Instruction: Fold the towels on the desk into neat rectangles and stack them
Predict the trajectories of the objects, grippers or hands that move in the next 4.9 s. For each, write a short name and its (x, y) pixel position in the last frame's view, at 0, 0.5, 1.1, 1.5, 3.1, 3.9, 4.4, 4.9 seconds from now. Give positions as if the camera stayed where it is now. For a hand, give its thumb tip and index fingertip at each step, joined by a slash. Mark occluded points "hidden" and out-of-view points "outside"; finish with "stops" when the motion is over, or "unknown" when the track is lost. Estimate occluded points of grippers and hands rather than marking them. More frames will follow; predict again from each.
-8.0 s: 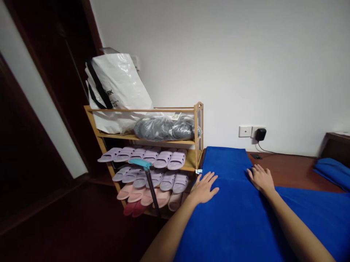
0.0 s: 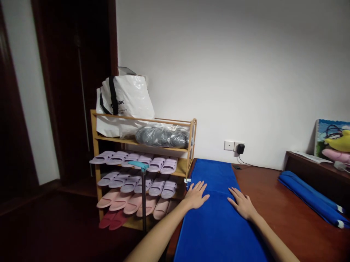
blue towel: (219, 229) (223, 254) (226, 250) (224, 240) (241, 222) (239, 205) (226, 202) (220, 208)
right hand: (229, 197)/(228, 188) (243, 225)/(239, 208) (258, 223)/(262, 225) (248, 206)/(250, 209) (310, 176)/(305, 167) unknown

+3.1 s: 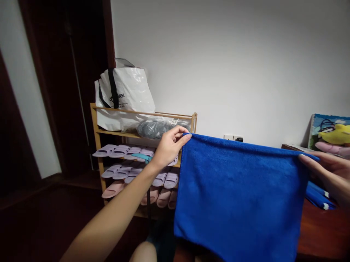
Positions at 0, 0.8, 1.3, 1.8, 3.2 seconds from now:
blue towel: (240, 200) (238, 186) (224, 187) (218, 193) (218, 188)
left hand: (193, 136)/(188, 137) (194, 129)/(191, 129) (200, 139)/(198, 141) (201, 153)/(200, 152) (210, 213)/(217, 194)

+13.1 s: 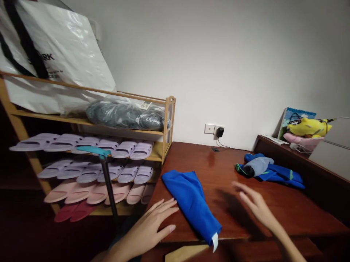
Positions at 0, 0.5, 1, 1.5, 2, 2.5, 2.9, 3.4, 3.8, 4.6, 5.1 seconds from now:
blue towel with white tag: (192, 202) (192, 202) (192, 202) (193, 211) (212, 204) (206, 208) (209, 210) (202, 203) (208, 203) (213, 211) (220, 212)
right hand: (240, 195)/(236, 184) (251, 172)/(256, 169) (245, 170)/(247, 169) (200, 212)/(197, 209) (215, 191)/(207, 177) (214, 211)/(209, 196) (235, 193)/(236, 195) (205, 215)/(201, 195) (229, 196)/(229, 187) (209, 218)/(205, 199) (262, 198)/(263, 190)

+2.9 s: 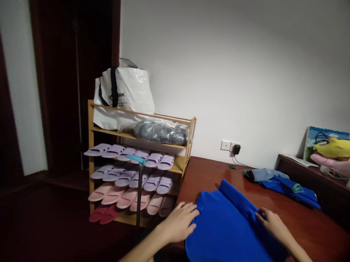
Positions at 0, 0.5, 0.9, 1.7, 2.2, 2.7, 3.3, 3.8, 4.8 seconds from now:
blue towel with white tag: (230, 226) (223, 216) (228, 219) (235, 227) (241, 238) (241, 230) (237, 228) (237, 228) (237, 220)
left hand: (193, 226)/(201, 215) (214, 254)/(220, 226) (208, 249)/(218, 228) (206, 240)/(212, 215) unknown
right hand: (257, 213)/(258, 217) (227, 228)/(222, 209) (251, 216)/(250, 207) (230, 232)/(226, 213) (291, 227)/(291, 218) unknown

